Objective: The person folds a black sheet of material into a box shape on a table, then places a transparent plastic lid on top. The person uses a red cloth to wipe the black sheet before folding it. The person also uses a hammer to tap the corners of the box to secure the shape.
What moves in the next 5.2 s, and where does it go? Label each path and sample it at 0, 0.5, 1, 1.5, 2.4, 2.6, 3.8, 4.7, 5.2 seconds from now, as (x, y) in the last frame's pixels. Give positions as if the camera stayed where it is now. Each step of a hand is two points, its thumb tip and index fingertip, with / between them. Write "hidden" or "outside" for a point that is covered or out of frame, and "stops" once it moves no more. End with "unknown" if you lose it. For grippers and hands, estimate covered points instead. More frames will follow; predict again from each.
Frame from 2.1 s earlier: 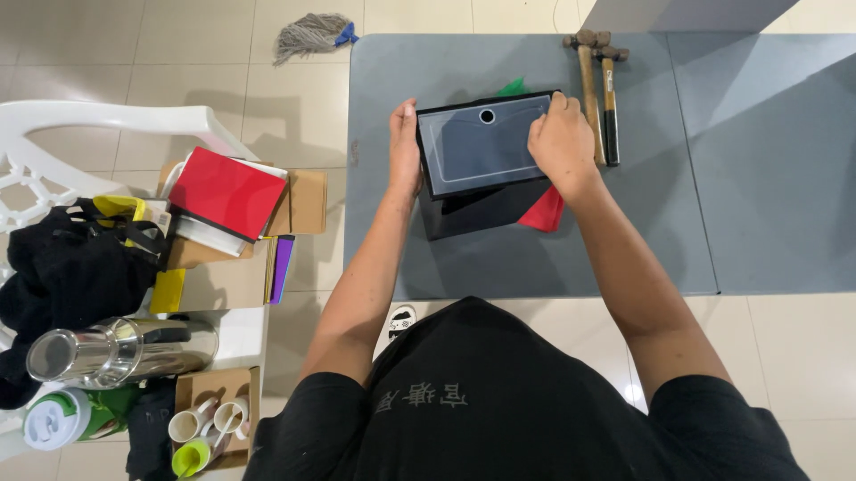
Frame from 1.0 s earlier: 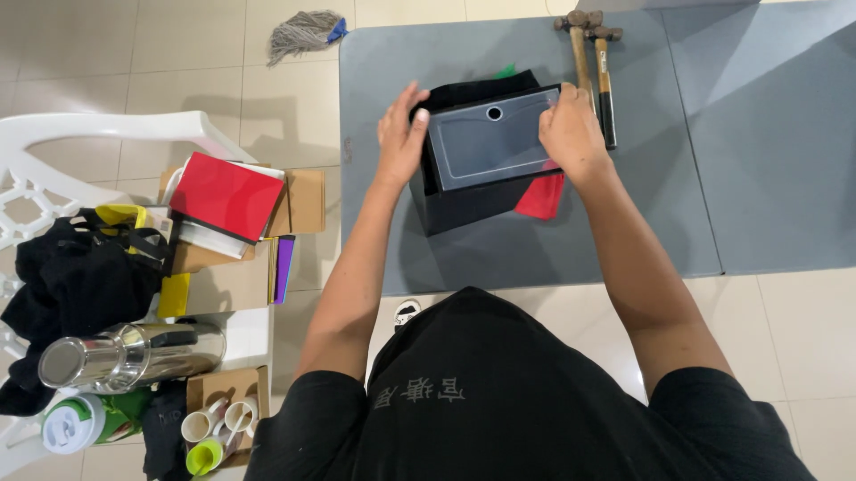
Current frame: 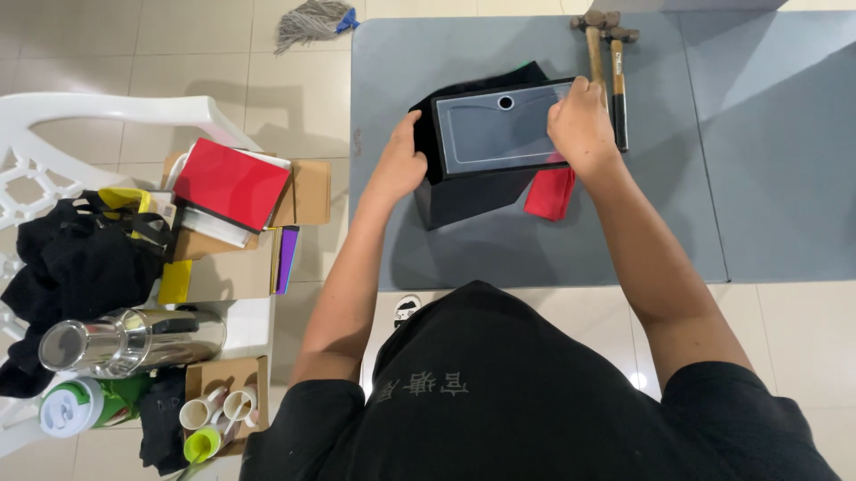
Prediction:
transparent plastic lid with black frame: (506, 127) (503, 129) (511, 74) (487, 109) (487, 107) (483, 105) (487, 139) stops
left hand: (417, 156)/(417, 113) (407, 132)/(403, 96) (413, 130)/(421, 99) (404, 106)/(412, 91) (422, 119)/(404, 84) (422, 118)/(401, 85) (421, 127)/(411, 86) (437, 121)/(428, 75) (436, 121)/(430, 88)
right hand: (562, 102)/(578, 88) (558, 100)/(572, 90) (570, 68)/(576, 56) (545, 80)/(559, 61) (544, 78)/(549, 47) (537, 69)/(539, 37) (547, 119)/(548, 95) stops

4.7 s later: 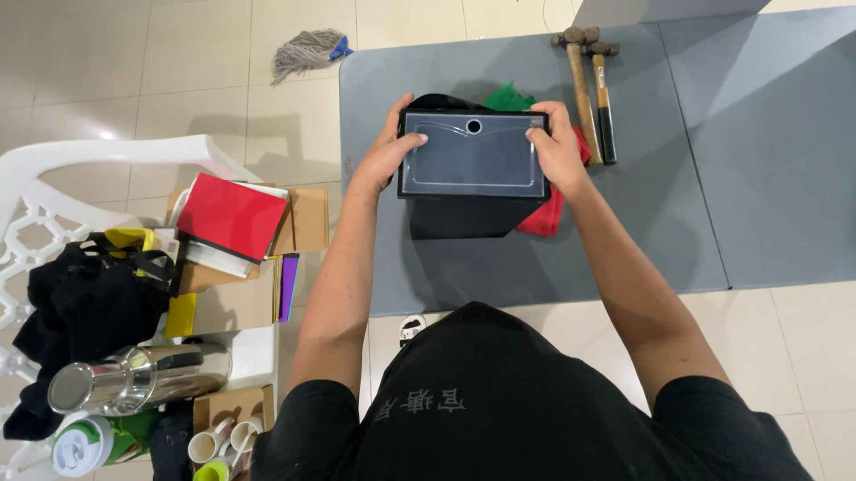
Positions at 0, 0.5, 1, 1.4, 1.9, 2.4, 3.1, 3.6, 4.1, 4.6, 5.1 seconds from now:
transparent plastic lid with black frame: (473, 155) (474, 154) (473, 156) (476, 153) (479, 155) (488, 149) (484, 143) (477, 126) (471, 143) (477, 145) (479, 138)
left hand: (423, 138)/(412, 94) (422, 138)/(415, 107) (428, 129)/(402, 114) (428, 134)/(402, 116) (437, 144)/(401, 120) (404, 131)/(413, 115) (399, 167)/(405, 122) (391, 160)/(403, 126) (394, 121)/(409, 106) (398, 132)/(410, 111) (406, 153)/(387, 131)
right hand: (530, 131)/(534, 110) (531, 124)/(535, 107) (528, 126)/(532, 108) (531, 126)/(534, 107) (533, 122)/(536, 107) (547, 122)/(550, 105) (544, 109)/(546, 92) (536, 88)/(539, 70) (520, 104)/(516, 87) (526, 111)/(525, 93) (536, 110)/(538, 93)

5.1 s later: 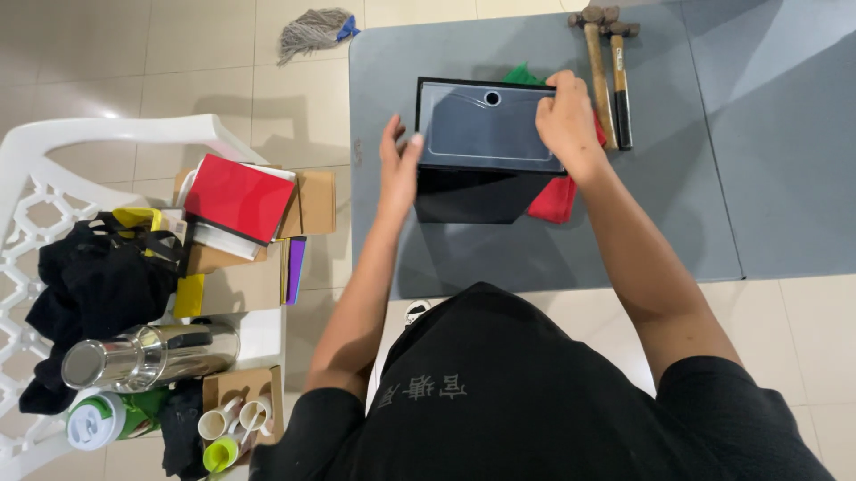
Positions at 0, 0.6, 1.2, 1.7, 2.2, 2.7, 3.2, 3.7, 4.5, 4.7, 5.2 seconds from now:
transparent plastic lid with black frame: (491, 126) (470, 129) (464, 155) (459, 149) (451, 176) (455, 189) (446, 182) (465, 149) (472, 175) (466, 174) (459, 179)
black folded sheet box: (477, 168) (470, 172) (473, 183) (482, 180) (457, 200) (458, 208) (449, 207) (458, 198) (470, 201) (466, 199) (462, 202)
left hand: (416, 139)/(397, 116) (408, 132)/(383, 118) (418, 115)/(395, 94) (422, 106)/(405, 82) (424, 127)/(413, 94) (431, 133)/(425, 97) (418, 123)/(415, 92) (429, 97)/(427, 85) (445, 110)/(434, 101) (447, 110)/(440, 100) (445, 114)/(437, 109)
right hand: (551, 97)/(553, 80) (534, 146)/(550, 132) (525, 142)/(540, 134) (496, 116)/(477, 91) (506, 149)/(497, 122) (507, 131)/(490, 123) (500, 129)/(483, 126) (508, 116)/(489, 120) (518, 119)/(501, 113) (519, 120)/(499, 117) (525, 119)/(507, 111)

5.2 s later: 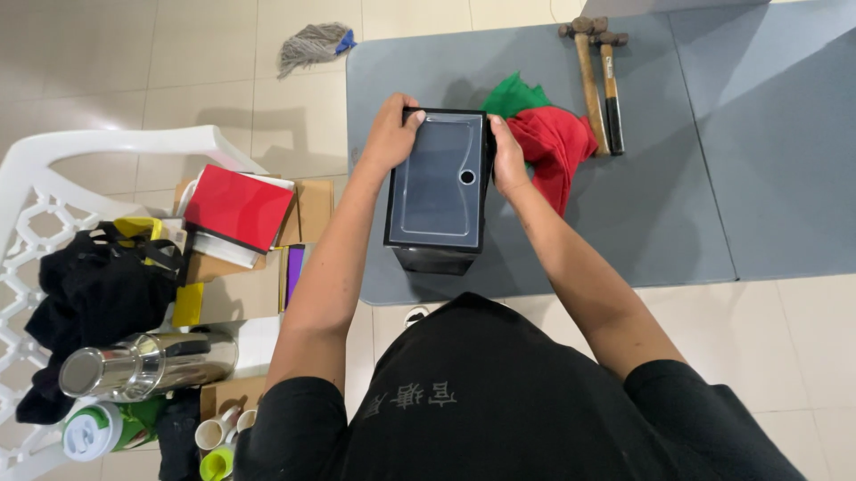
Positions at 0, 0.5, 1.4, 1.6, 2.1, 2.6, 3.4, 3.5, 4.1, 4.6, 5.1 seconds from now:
right hand: (500, 120)/(484, 112) (501, 115)/(480, 114) (497, 119)/(472, 133) (495, 119)/(469, 129) (488, 118)/(466, 130) (496, 118)/(472, 123) (488, 129)/(478, 120) (490, 127)/(478, 120) (489, 120)/(475, 120) (490, 115)/(468, 124) (491, 115)/(478, 122)

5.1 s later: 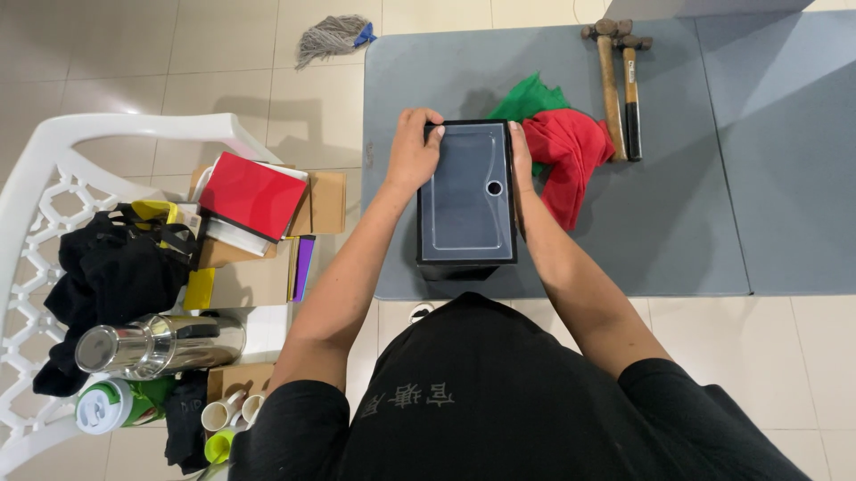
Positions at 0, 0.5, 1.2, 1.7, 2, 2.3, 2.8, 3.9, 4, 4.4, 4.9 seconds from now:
left hand: (439, 128)/(435, 118) (435, 128)/(433, 118) (441, 122)/(439, 109) (443, 122)/(441, 111) (443, 132)/(431, 104) (441, 135)/(424, 105) (438, 138)/(432, 122) (431, 136)/(424, 117) (431, 136)/(422, 115) (431, 134)/(422, 108) (436, 134)/(423, 104)
right hand: (515, 122)/(500, 128) (522, 118)/(506, 121) (516, 131)/(508, 128) (517, 125)/(508, 122) (504, 125)/(507, 117) stops

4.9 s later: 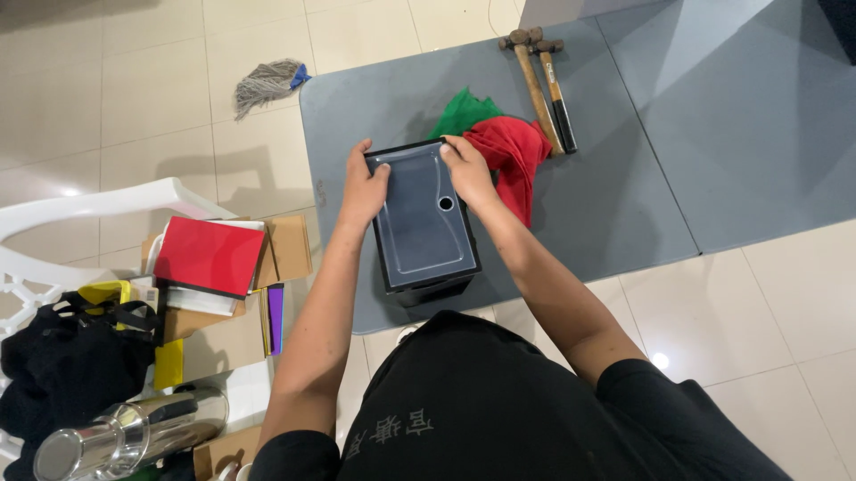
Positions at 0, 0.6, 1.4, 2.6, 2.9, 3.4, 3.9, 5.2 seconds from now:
transparent plastic lid with black frame: (420, 214) (423, 217) (427, 218) (420, 211) (418, 219) (434, 206) stops
left hand: (383, 166)/(366, 140) (387, 168)/(378, 145) (391, 170)/(382, 146) (384, 165)/(375, 142) (392, 169)/(383, 142) (365, 173)/(369, 152) (372, 171)/(376, 153) (369, 171)/(374, 147)
right hand: (444, 148)/(444, 136) (449, 149)/(439, 144) (453, 149)/(445, 142) (462, 142)/(448, 145) (451, 141)/(442, 140) (454, 129)/(445, 132) stops

